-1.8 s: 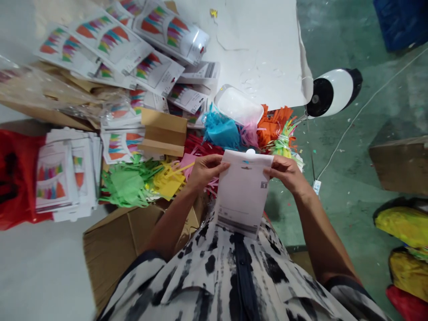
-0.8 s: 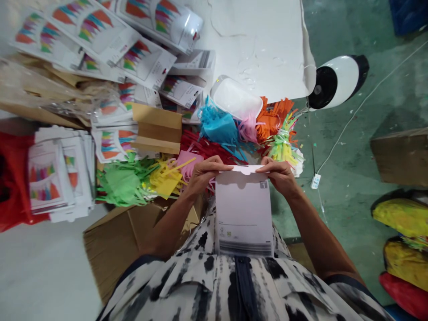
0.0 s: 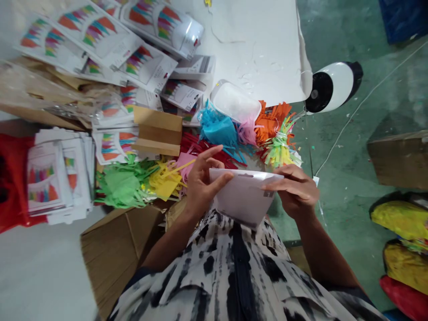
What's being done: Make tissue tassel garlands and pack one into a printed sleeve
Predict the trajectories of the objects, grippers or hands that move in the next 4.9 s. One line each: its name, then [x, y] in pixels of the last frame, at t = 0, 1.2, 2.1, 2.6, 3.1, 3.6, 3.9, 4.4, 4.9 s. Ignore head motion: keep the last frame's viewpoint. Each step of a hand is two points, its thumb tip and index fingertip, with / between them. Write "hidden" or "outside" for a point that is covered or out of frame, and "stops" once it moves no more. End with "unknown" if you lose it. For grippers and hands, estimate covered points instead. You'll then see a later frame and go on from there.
white printed packaging sleeve: [244, 194] [240, 203] [246, 208] [246, 207] [246, 206] [245, 207] [245, 206] [241, 205] [234, 168]
left hand: [230, 176]/[226, 156] [234, 167]/[234, 169] [248, 190]/[245, 174] [244, 188]/[244, 180] [243, 192]/[244, 181] [242, 195]/[243, 179] [243, 193]/[242, 181] [234, 170]/[233, 175] [205, 142]/[210, 146]
right hand: [273, 182]/[262, 189] [255, 169]/[254, 173] [249, 182]/[243, 167] [249, 175]/[244, 165] [246, 173]/[241, 165] [246, 176]/[241, 168] [247, 177]/[242, 169] [243, 175]/[247, 174] [237, 137]/[238, 139]

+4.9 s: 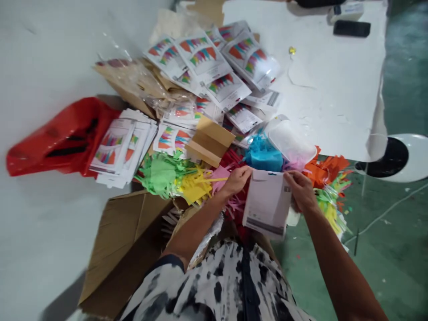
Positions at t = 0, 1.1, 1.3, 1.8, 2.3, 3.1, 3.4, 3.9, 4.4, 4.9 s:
white printed packaging sleeve: [267, 203] [279, 185] stops
brown sticker backing sheet: [210, 142] [261, 182] [284, 202] [294, 210] [249, 230] [249, 233] [252, 234] [255, 238] [257, 239] [277, 250]
left hand: [253, 169]/[254, 172] [290, 156]/[264, 154] [318, 176]/[291, 172] [333, 213]/[321, 210] [292, 212]/[282, 211] [274, 199]/[271, 206] [281, 201]/[274, 208] [300, 206]/[281, 212] [292, 219]/[289, 220] [339, 235]/[321, 238]
right hand: [285, 175]/[283, 176] [328, 178]/[327, 160] [379, 209]/[360, 195] [367, 238]/[362, 225] [306, 216]/[297, 210] [280, 198]/[276, 200] [287, 200]/[282, 197] [297, 210]/[292, 211] [301, 219]/[296, 213] [336, 239]/[331, 236]

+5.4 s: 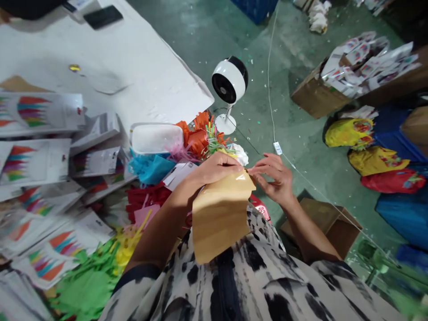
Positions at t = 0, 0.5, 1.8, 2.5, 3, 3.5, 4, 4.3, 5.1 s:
brown sticker backing sheet: [221, 214] [229, 209] [256, 176] [249, 192] [241, 203] [237, 203] [203, 215] [200, 211] [199, 210]
left hand: [243, 170]/[235, 179] [245, 168]/[243, 174] [256, 160]/[258, 153] [253, 173]/[253, 171] [248, 174]/[247, 176] [240, 173]/[241, 173] [190, 191]/[193, 189] [186, 190]/[188, 184] [187, 189]/[189, 186]
right hand: [253, 174]/[248, 174] [256, 172]/[256, 162] [273, 161]/[269, 153] [261, 171]/[255, 167] [256, 174]/[250, 173] [253, 173]/[249, 172] [191, 173]/[193, 171] [179, 173]/[180, 173] [180, 173]/[179, 175]

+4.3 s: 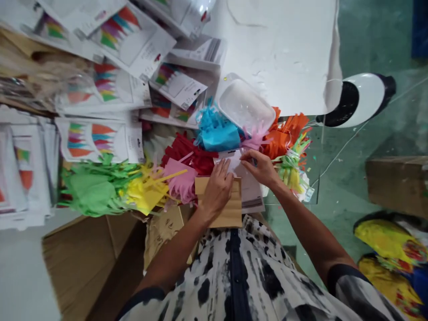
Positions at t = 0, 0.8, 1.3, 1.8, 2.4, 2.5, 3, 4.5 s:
white printed packaging sleeve: [246, 183] [246, 183] [246, 183] [233, 185] [235, 198] [241, 207] [256, 276] [236, 188]
brown sticker backing sheet: [223, 205] [224, 205] [223, 205] [201, 186] [181, 160] [162, 157] [162, 154] [162, 154]
left hand: [230, 179]/[235, 174] [231, 179]/[233, 176] [230, 178]/[233, 174] [202, 165]/[204, 168] [187, 156]/[191, 144] [197, 177]/[199, 169] [223, 232]/[223, 208] [244, 178]/[248, 170]
right hand: [242, 161]/[241, 161] [237, 159]/[234, 158] [238, 157]/[235, 156] [243, 183]/[249, 166] [247, 187]/[256, 170] [257, 193]/[261, 175] [290, 233]/[291, 200] [293, 210]/[286, 200]

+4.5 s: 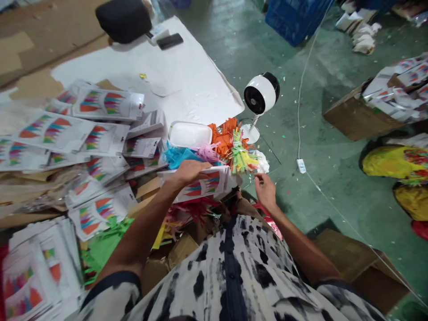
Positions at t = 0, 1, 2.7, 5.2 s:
white printed packaging sleeve: [199, 184] [192, 181] [198, 171] [224, 195]
multicolored tassel garland bundle: [240, 153] [234, 152] [228, 190] hidden
left hand: [209, 177]/[211, 171] [223, 185]/[220, 180] [189, 191]/[184, 189] [209, 189]/[214, 185]
right hand: [255, 177]/[251, 175] [239, 169]/[241, 170] [225, 189]/[225, 188] unknown

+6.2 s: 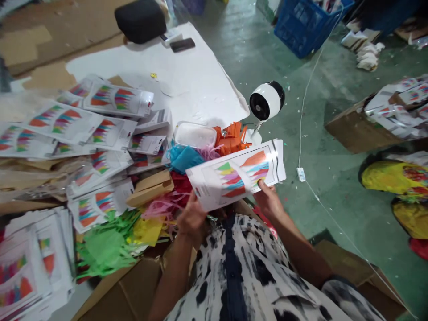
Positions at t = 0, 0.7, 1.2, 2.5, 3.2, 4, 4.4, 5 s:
white printed packaging sleeve: [235, 176] [228, 197] [221, 211] [219, 218] [225, 222] [227, 227] [226, 226] [224, 222]
right hand: [258, 180]/[250, 173] [234, 196]/[237, 186] [241, 203]/[248, 178] [243, 192]/[242, 188] [246, 185]/[249, 187] [248, 193]/[250, 193] [249, 194]/[246, 192] [239, 201]/[238, 182]

